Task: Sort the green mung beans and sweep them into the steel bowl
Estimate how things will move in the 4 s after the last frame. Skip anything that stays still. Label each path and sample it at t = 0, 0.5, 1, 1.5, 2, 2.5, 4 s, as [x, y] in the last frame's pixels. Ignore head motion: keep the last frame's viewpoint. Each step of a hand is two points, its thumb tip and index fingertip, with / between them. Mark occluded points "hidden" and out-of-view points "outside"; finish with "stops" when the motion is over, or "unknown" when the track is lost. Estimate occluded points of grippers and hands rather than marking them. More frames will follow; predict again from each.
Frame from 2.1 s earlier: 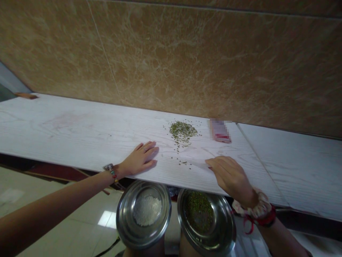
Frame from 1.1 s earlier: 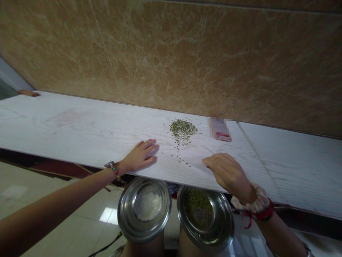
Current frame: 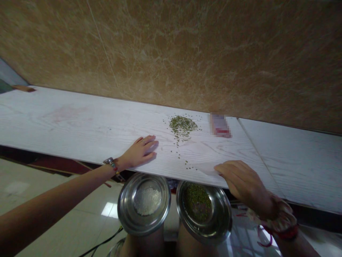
clear plastic scraper: [207, 168] [202, 161] [197, 155] [193, 151] [194, 158] [198, 161] [193, 153]
right hand: [223, 172]/[213, 171] [218, 164]/[206, 162] [212, 157]/[201, 156] [207, 152]/[197, 152] [208, 157]/[198, 159] [215, 160]/[205, 162] [206, 154]/[197, 155]

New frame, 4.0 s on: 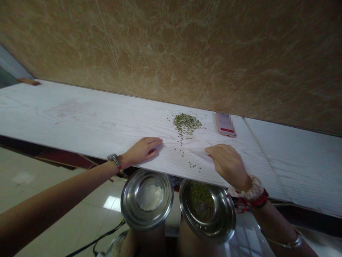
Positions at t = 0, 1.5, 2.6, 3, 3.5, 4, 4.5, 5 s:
clear plastic scraper: [199, 152] [194, 150] [187, 159] [199, 163] [201, 170] [215, 164] [208, 189] [214, 151]
small batch of green mung beans: [191, 163] [191, 163] [193, 167] [198, 170] [201, 176] [205, 178] hidden hidden
left hand: [157, 151]/[162, 146] [158, 151]/[163, 146] [158, 151]/[162, 146] [161, 162]/[168, 162] [162, 160]/[171, 158] [161, 161]/[170, 160] [162, 160]/[170, 155] [161, 158]/[168, 148]
right hand: [213, 154]/[203, 154] [206, 151]/[197, 149] [199, 157]/[191, 160] [212, 162]/[205, 164] [215, 170]/[206, 175] [231, 166]/[221, 166] [229, 200]/[216, 199] [227, 152]/[219, 150]

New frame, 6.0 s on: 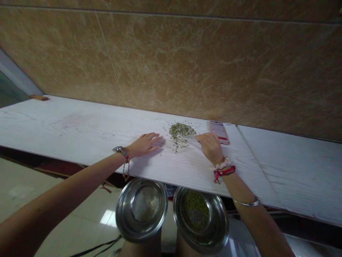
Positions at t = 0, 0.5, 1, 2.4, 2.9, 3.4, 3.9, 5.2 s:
clear plastic scraper: [191, 141] [185, 139] [183, 140] [190, 142] [196, 143] [200, 143] [199, 144] [200, 153]
left hand: [159, 147]/[162, 139] [157, 140]/[157, 135] [156, 140]/[157, 135] [156, 140]/[157, 134] [155, 140]/[157, 135] [158, 150]/[160, 140] [158, 150]/[159, 141] [161, 156]/[163, 147]
right hand: [199, 139]/[193, 139] [193, 141]/[187, 140] [193, 142]/[185, 142] [203, 143]/[195, 145] [204, 142]/[200, 143] [207, 141]/[202, 142] [208, 142]/[203, 142] [212, 153]/[205, 155]

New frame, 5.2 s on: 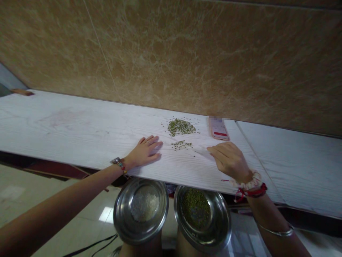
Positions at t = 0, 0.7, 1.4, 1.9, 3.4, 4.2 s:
clear plastic scraper: [201, 151] [203, 153] [208, 156] [204, 153] [197, 150] [201, 149]
right hand: [214, 150]/[206, 152] [217, 156]/[208, 155] [222, 159]/[211, 157] [217, 155]/[207, 153] [209, 151]/[201, 151] [212, 150]/[206, 150]

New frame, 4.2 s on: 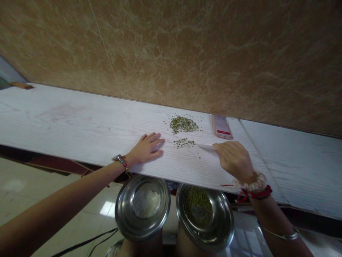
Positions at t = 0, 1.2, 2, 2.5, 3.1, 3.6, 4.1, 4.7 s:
clear plastic scraper: [206, 147] [205, 148] [210, 153] [207, 151] [208, 152] [204, 149] [207, 152] [210, 149]
right hand: [217, 148]/[210, 149] [218, 151]/[207, 148] [225, 155]/[214, 154] [222, 154]/[213, 154] [221, 155]/[214, 155] [218, 153]/[208, 152] [222, 156]/[212, 156] [223, 152]/[215, 152]

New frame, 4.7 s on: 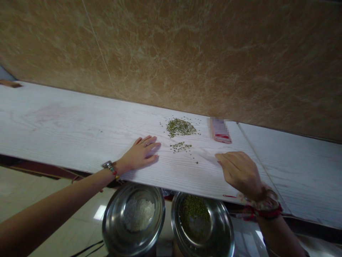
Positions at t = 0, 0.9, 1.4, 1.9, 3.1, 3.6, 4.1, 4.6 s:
clear plastic scraper: [208, 156] [200, 155] [201, 156] [206, 164] [201, 166] [213, 183] [209, 187] [215, 175]
left hand: [157, 157]/[160, 145] [157, 157]/[159, 146] [157, 157]/[159, 146] [157, 156]/[159, 146] [157, 156]/[159, 146] [158, 171]/[168, 169] [159, 170]/[167, 165] [158, 160]/[164, 148]
right hand: [222, 159]/[214, 159] [214, 157]/[203, 156] [216, 159]/[206, 159] [221, 166]/[211, 167] [218, 164]/[208, 166] [233, 187]/[221, 189] [226, 196]/[217, 196] [229, 181]/[218, 176]

